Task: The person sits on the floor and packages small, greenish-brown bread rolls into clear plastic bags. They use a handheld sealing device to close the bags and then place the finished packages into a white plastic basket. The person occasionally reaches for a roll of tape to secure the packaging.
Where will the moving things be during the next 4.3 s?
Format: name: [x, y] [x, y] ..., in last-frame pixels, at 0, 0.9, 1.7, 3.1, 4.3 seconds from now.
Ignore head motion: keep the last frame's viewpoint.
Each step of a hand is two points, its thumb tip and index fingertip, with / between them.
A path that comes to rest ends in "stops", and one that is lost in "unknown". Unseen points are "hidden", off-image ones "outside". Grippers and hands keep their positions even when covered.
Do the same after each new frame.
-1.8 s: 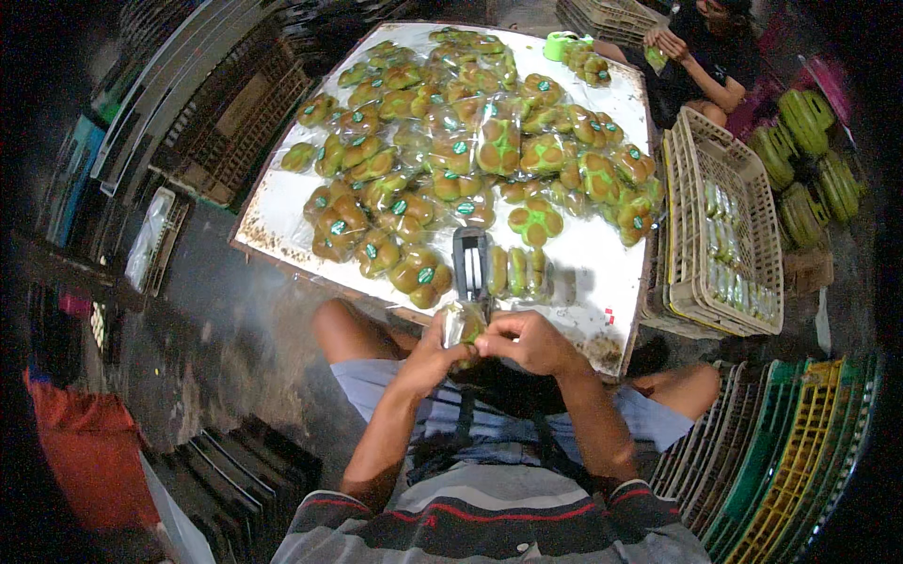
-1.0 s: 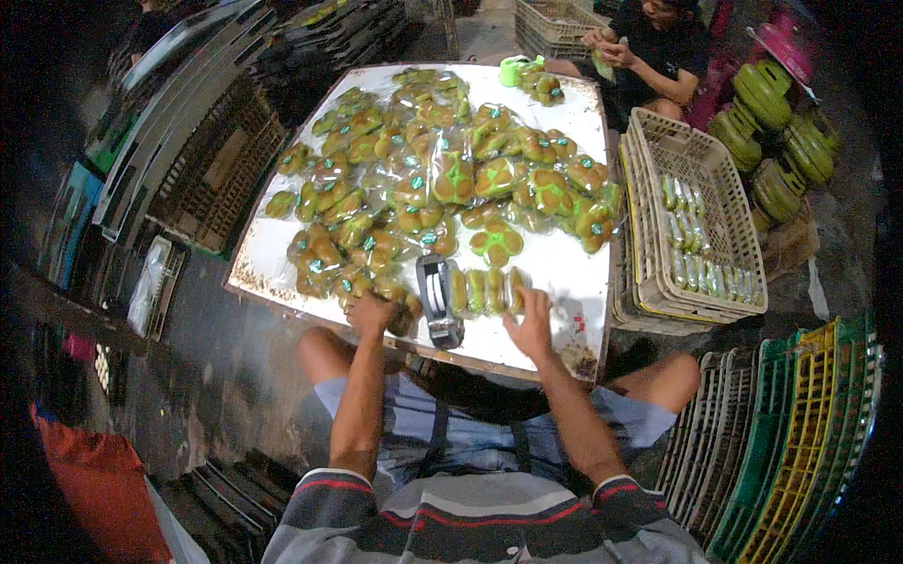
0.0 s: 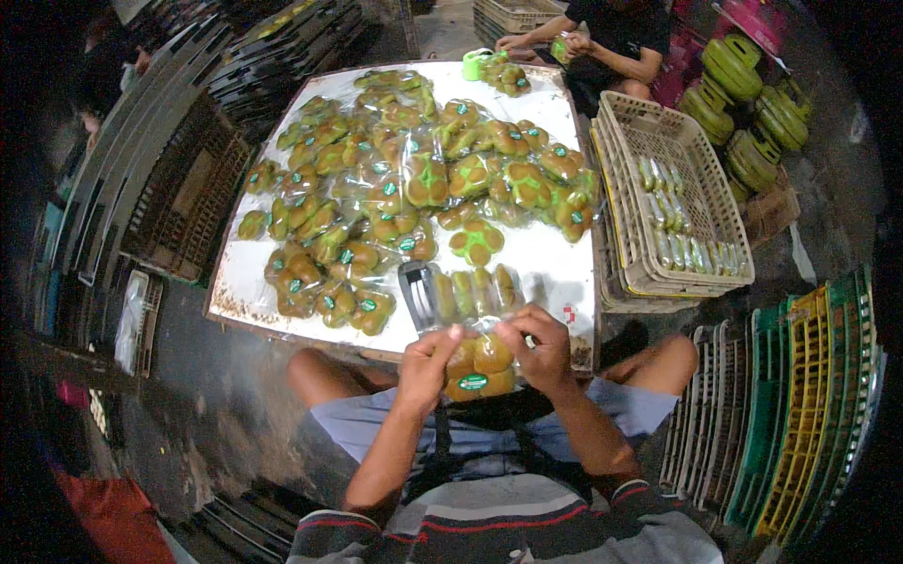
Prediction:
bagged green-brown bread roll: [478, 364] [480, 375] [430, 364] [475, 371] [526, 280]
left hand: [458, 332]/[472, 334] [486, 357]/[480, 354] [418, 360]/[421, 347] [480, 385]/[482, 357] [474, 294]/[441, 281]
right hand: [504, 324]/[506, 329] [494, 336]/[494, 333] [434, 349]/[445, 338] [477, 372]/[504, 371] [474, 299]/[524, 262]

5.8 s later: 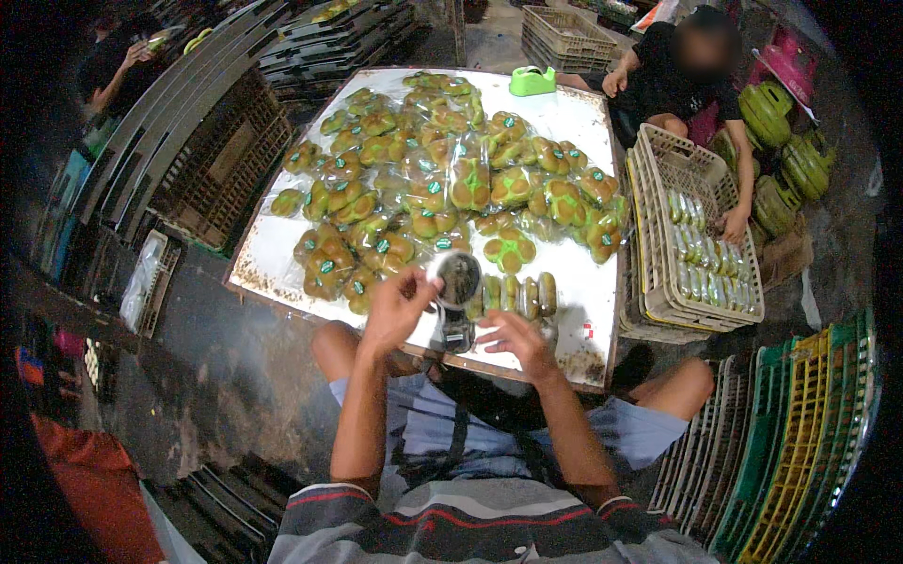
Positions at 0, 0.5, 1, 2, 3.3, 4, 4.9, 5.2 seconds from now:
empty white tape roll: [454, 279] [483, 323] [470, 363] hidden hidden hidden hidden hidden
black tape dispenser hub: [456, 279] [483, 327] [472, 362] [520, 292] [493, 380] [568, 486] [464, 492] outside
left hand: [439, 281]/[430, 291] [462, 325]/[455, 315] [456, 352]/[445, 350] [348, 497]/[333, 498] [485, 437]/[466, 431] unknown
right hand: [502, 317]/[487, 321] [503, 328]/[515, 317] [491, 335]/[467, 336] [537, 265]/[510, 270] [385, 354]/[440, 417] [464, 508]/[502, 524] [356, 462]/[411, 510] outside

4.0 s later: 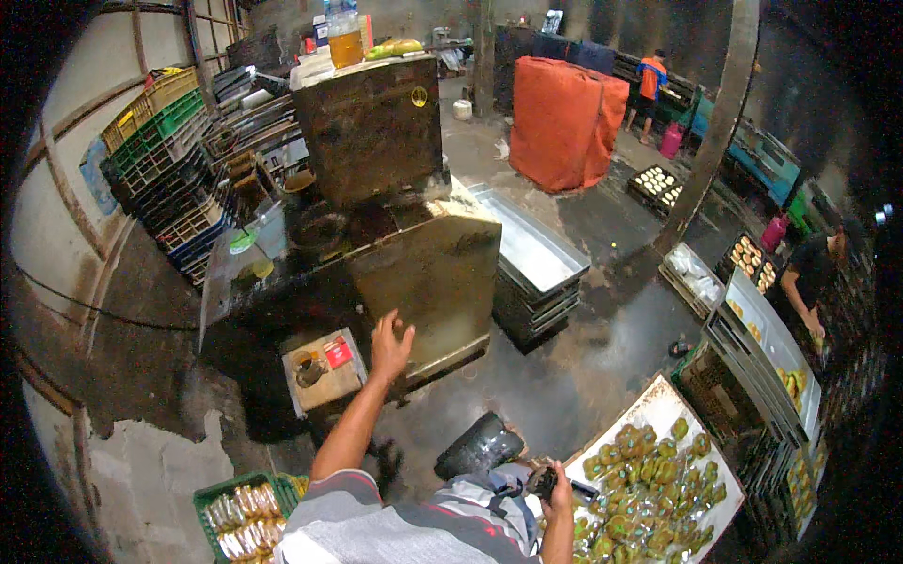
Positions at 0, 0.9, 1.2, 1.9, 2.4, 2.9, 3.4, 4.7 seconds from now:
black tape dispenser hub: [543, 482] [560, 464] [555, 377] [559, 376] [564, 353] [701, 387] [667, 512] [637, 451]
stack of clear tape rolls: [361, 35] [361, 35] [361, 35] [356, 40] outside [696, 262] [629, 477] [605, 420]
clear tape roll with red label: hidden hidden hidden hidden hidden [706, 287] [632, 500] [635, 430]
left hand: [411, 329]/[394, 311] [573, 22]/[566, 9] outside [347, 37]/[340, 35] outside [693, 223]/[701, 230] [667, 435]/[660, 450] [620, 427]/[618, 416]
right hand: [561, 462]/[545, 465] [581, 448]/[563, 450] [570, 362]/[554, 368] [572, 365]/[564, 368] [581, 334]/[566, 339] [697, 367]/[725, 366] [667, 500]/[662, 506] [622, 442]/[627, 441]

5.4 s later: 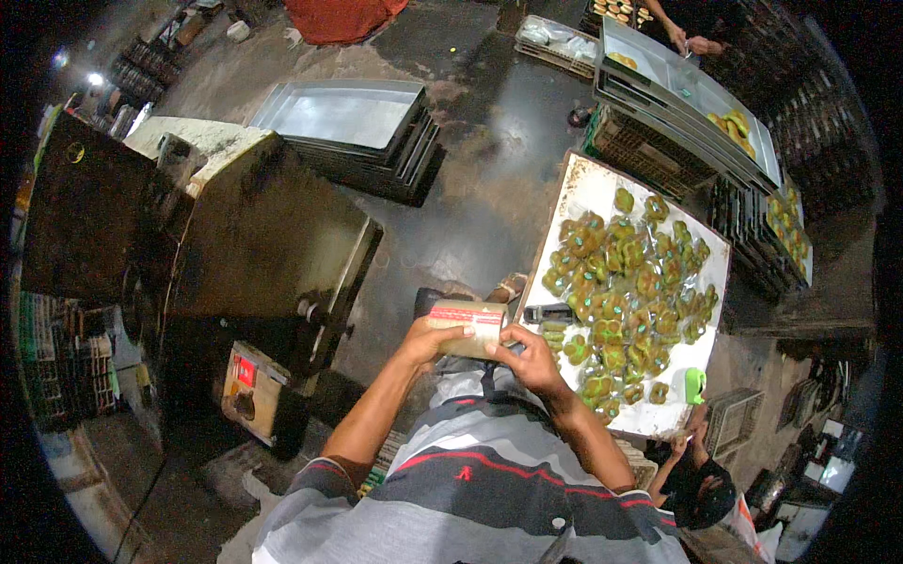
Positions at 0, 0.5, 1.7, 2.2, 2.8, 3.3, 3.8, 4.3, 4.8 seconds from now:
black tape dispenser hub: [515, 345] [548, 337] hidden hidden hidden hidden [548, 374] [545, 369] [548, 348]
stack of clear tape rolls: [463, 327] [420, 328] [156, 247] hidden hidden hidden hidden hidden hidden
clear tape roll with red label: [494, 331] [522, 323] [524, 300] [527, 321] [589, 363] [574, 374] [553, 358] [548, 341] [545, 340]
left hand: [469, 332]/[468, 317] [425, 329]/[422, 318] [181, 250]/[162, 240] [157, 226]/[140, 226] [523, 373]/[522, 363] [475, 411]/[451, 382] [552, 344]/[550, 334] [562, 339]/[565, 341] [561, 333]/[565, 344]
right hand: [490, 349]/[497, 349] [527, 341]/[530, 341] [520, 306]/[527, 311] [523, 322]/[527, 326] [582, 366]/[576, 368] [570, 379]/[568, 380] [544, 363]/[546, 363] [552, 375]/[558, 371] [548, 344]/[557, 352]

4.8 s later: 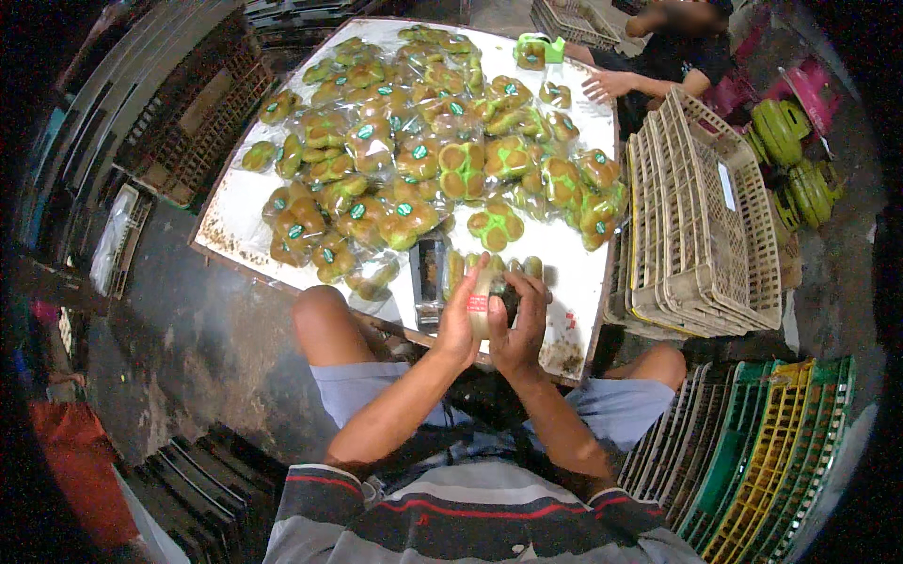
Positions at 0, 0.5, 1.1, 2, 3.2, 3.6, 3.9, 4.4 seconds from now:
black tape dispenser hub: [504, 300] [500, 310] [504, 305] [491, 323] [487, 323] stops
clear tape roll with red label: [483, 303] [492, 307] [504, 305] [490, 321] [490, 320] [494, 324] [490, 322] [487, 323]
left hand: [466, 268]/[490, 255] [474, 288]/[508, 264] [493, 281]/[497, 251] [509, 351]/[497, 272] [507, 338]/[488, 278] [510, 337]/[487, 282] [507, 334]/[479, 280] [507, 335]/[478, 281]
right hand: [493, 301]/[511, 277] [510, 301]/[525, 269] [514, 316]/[510, 303] [503, 321]/[497, 289] [495, 335]/[487, 312] [501, 339]/[503, 304] [500, 340]/[496, 314] [500, 339]/[493, 314]

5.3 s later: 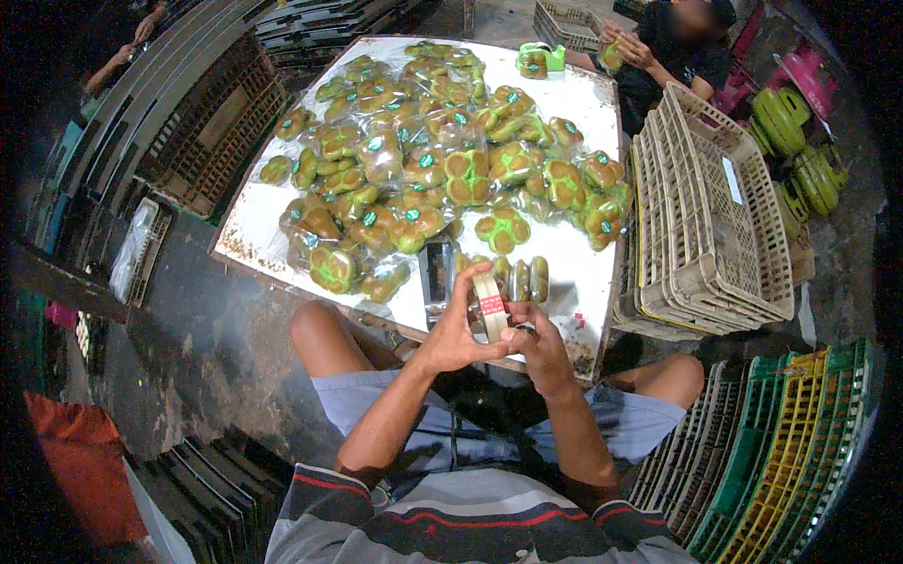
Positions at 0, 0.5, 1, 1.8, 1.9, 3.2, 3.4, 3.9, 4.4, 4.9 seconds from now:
black tape dispenser hub: [483, 312] [482, 307] [485, 319] [489, 348] [490, 348] [447, 312] [430, 274] [433, 270] hidden hidden
clear tape roll with red label: [490, 307] [488, 305] [495, 316] [496, 348] [497, 349] [454, 311] [437, 274] [440, 267] [437, 273] [436, 276]
left hand: [506, 348]/[486, 265] [510, 337]/[477, 261] [505, 349]/[488, 264] [485, 386]/[512, 304] [485, 386]/[512, 304] [459, 344]/[454, 268] [448, 306]/[435, 242] [455, 299]/[437, 240] [444, 297]/[424, 253] [427, 315]/[429, 316]
right hand: [506, 332]/[506, 309] [509, 327]/[513, 300] [514, 339]/[530, 282] [515, 368]/[509, 323] [514, 365]/[509, 323] [479, 297]/[483, 301] [456, 265]/[461, 264] [445, 260]/[451, 253] [443, 263]/[445, 256] [448, 306]/[450, 303]

